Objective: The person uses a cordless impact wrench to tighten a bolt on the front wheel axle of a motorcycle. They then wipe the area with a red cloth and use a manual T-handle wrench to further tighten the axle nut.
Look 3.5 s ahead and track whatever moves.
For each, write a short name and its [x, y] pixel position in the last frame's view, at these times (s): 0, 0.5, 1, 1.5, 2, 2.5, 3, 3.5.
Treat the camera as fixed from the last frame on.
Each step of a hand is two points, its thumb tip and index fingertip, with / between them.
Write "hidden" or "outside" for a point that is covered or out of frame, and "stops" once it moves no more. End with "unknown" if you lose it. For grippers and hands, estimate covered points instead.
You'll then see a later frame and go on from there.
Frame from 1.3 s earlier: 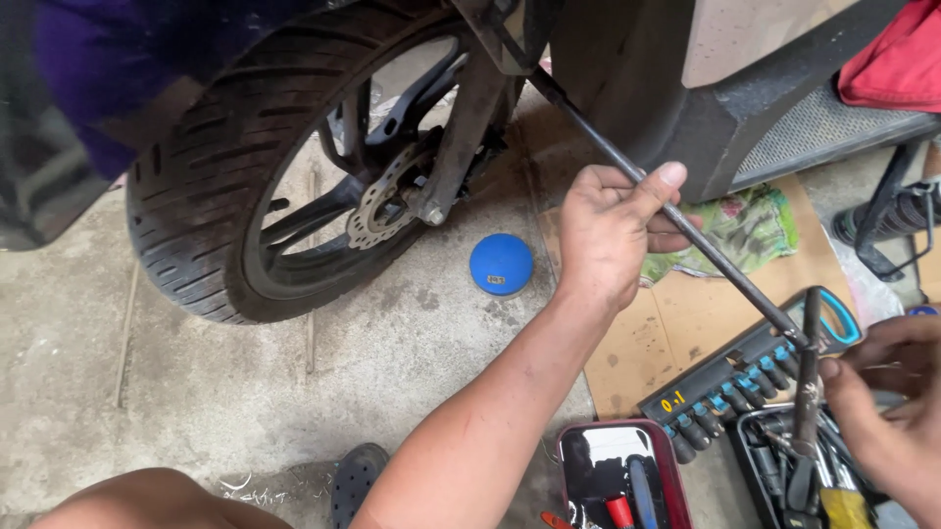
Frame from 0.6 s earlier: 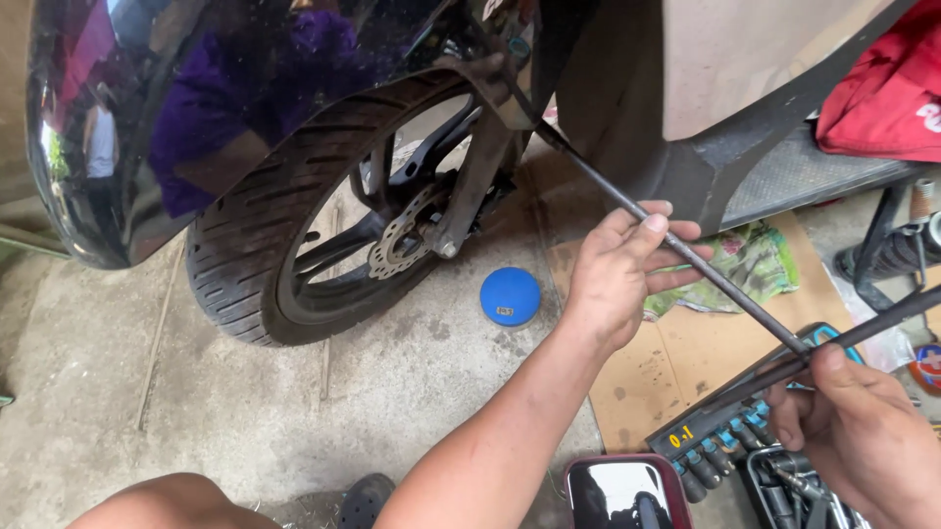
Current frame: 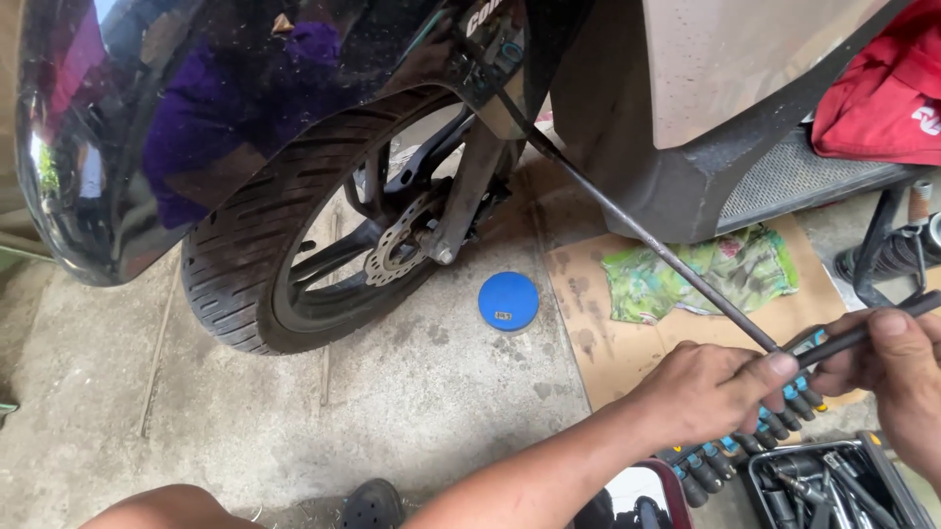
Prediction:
long metal T-handle wrench: [681, 267] [659, 250] [650, 241] [662, 239] [662, 243] [670, 248] [665, 254] [654, 252]
left hand: [790, 352]/[764, 415] [766, 354]/[760, 376] [711, 291]/[751, 382] [728, 275]/[782, 374] [730, 274]/[784, 358] [693, 290]/[801, 341] [766, 361]/[792, 304] [763, 359]/[782, 334]
right hand: [879, 315]/[831, 328] [762, 342]/[763, 307] [743, 317]/[730, 286] [752, 297]/[755, 310] [753, 297]/[763, 323] [735, 313]/[780, 327] [722, 336]/[763, 317] [719, 342]/[760, 321]

